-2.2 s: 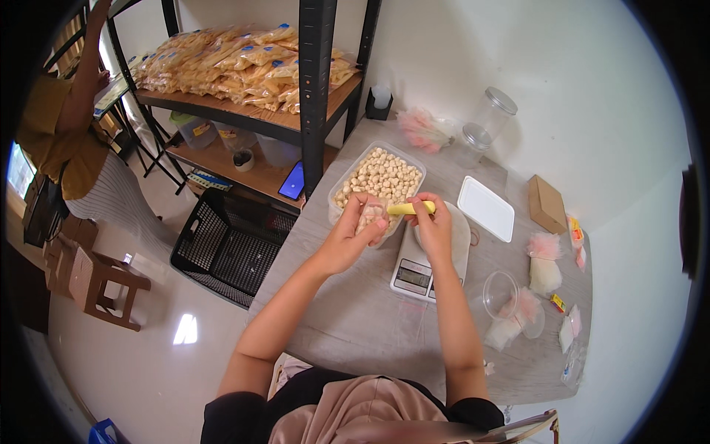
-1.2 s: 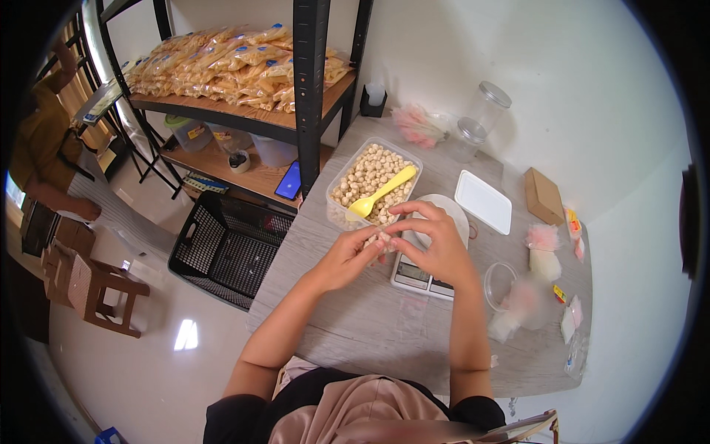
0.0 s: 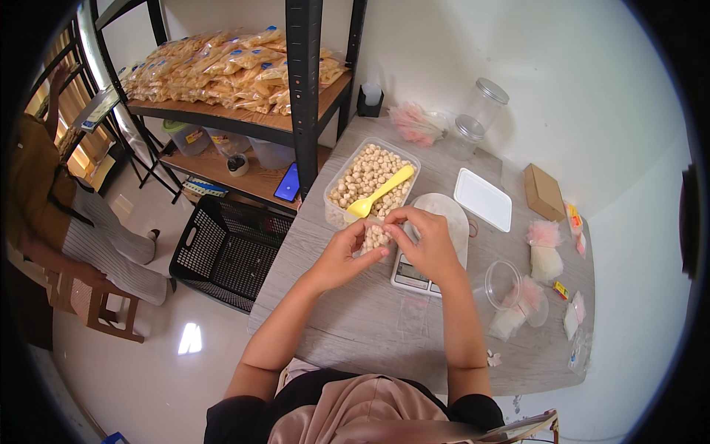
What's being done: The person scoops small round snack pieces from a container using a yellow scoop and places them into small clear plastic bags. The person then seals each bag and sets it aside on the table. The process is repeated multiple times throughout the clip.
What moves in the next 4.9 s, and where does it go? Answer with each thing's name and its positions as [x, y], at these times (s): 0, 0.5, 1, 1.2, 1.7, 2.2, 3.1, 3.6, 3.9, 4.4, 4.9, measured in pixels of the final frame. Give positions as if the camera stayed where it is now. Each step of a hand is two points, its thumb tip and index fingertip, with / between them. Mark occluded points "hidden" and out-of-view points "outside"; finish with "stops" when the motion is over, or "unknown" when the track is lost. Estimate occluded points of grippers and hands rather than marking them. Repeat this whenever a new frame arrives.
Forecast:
small clear plastic snack bag: [375, 238] [368, 239] [311, 265] stops
small clear plastic snack bag: [414, 315] [414, 315] [414, 315] [414, 315] [414, 315] [425, 313] [395, 242] [356, 216] [367, 214] [375, 215] [364, 218]
left hand: [387, 252]/[387, 229] [366, 228]/[366, 225] [311, 246]/[306, 246] [321, 244]/[317, 232] [396, 312]/[400, 283] [397, 314]/[407, 288] [377, 232]/[372, 203] [365, 226]/[350, 188] [361, 226]/[349, 190] [359, 227]/[357, 192] [365, 246]/[363, 196]
right hand: [388, 229]/[389, 222] [381, 231]/[386, 206] [424, 277]/[422, 263] [430, 299]/[429, 285] [416, 316]/[422, 298] [420, 329]/[434, 313] [416, 261]/[428, 238] [374, 227]/[379, 193] [376, 234]/[378, 206] [379, 234]/[383, 218] [371, 239]/[369, 228]

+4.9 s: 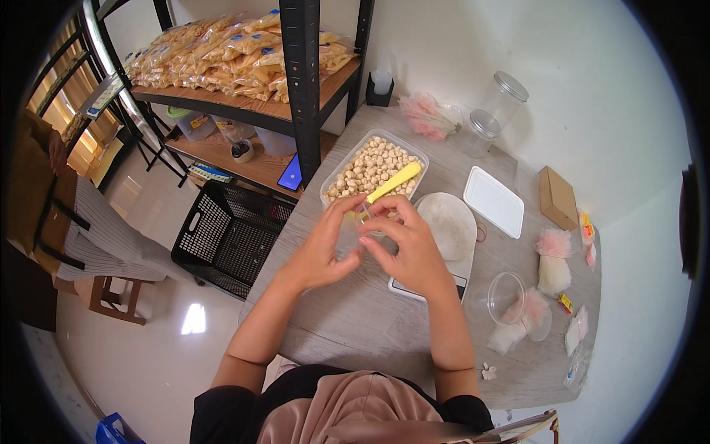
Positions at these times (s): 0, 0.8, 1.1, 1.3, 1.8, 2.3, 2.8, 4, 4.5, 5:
yellow plastic scoop: [388, 185] [388, 185] [388, 185] [384, 189] [393, 193] [397, 185] [390, 204] [399, 178] [403, 170] [399, 205]
small clear plastic snack bag: [354, 228] [355, 230] [325, 202] [313, 201] [320, 201] [316, 195] [321, 199] [334, 211] [332, 208] [302, 194]
left hand: [361, 249]/[361, 195] [365, 248]/[368, 214] [334, 210]/[331, 184] [320, 202]/[317, 178] [328, 203]/[328, 180] [323, 199]/[323, 176] [331, 204]/[326, 178] [353, 220]/[340, 191] [348, 212]/[336, 189] [299, 191]/[307, 175]
right hand: [367, 243]/[366, 232] [367, 252]/[366, 238] [409, 184]/[423, 168] [406, 174]/[421, 165] [414, 183]/[418, 173] [417, 182]/[421, 172] [408, 194]/[410, 187] [421, 163]/[423, 152] [427, 157]/[432, 137] [410, 193]/[416, 184]

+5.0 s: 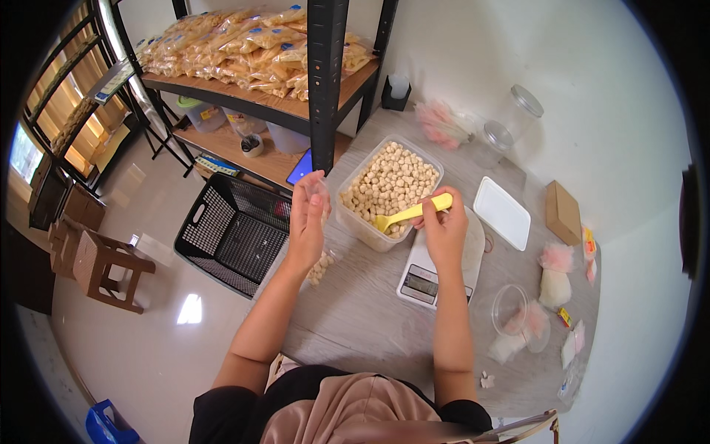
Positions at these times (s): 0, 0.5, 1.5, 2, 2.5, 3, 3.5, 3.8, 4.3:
yellow plastic scoop: [413, 212] [409, 214] [419, 192] [398, 176] [439, 175] [404, 215] [432, 204] [421, 189] [421, 191]
small clear plastic snack bag: [318, 196] [338, 207] [348, 217] [351, 213] [339, 202] [328, 206] [346, 211] [350, 214] [354, 214]
left hand: [315, 193]/[323, 176] [353, 216]/[339, 186] [365, 224]/[355, 193] [369, 221]/[356, 191] [348, 201]/[347, 184] [319, 191]/[334, 177] [361, 215]/[350, 186] [367, 221]/[355, 190] [369, 224]/[358, 190]
right hand: [424, 201]/[430, 193] [428, 206]/[432, 203] [446, 177]/[449, 167] [417, 152]/[420, 134] [458, 165]/[463, 144] [424, 205]/[428, 201] [465, 195]/[467, 192] [452, 173]/[454, 167] [453, 175]/[456, 165]

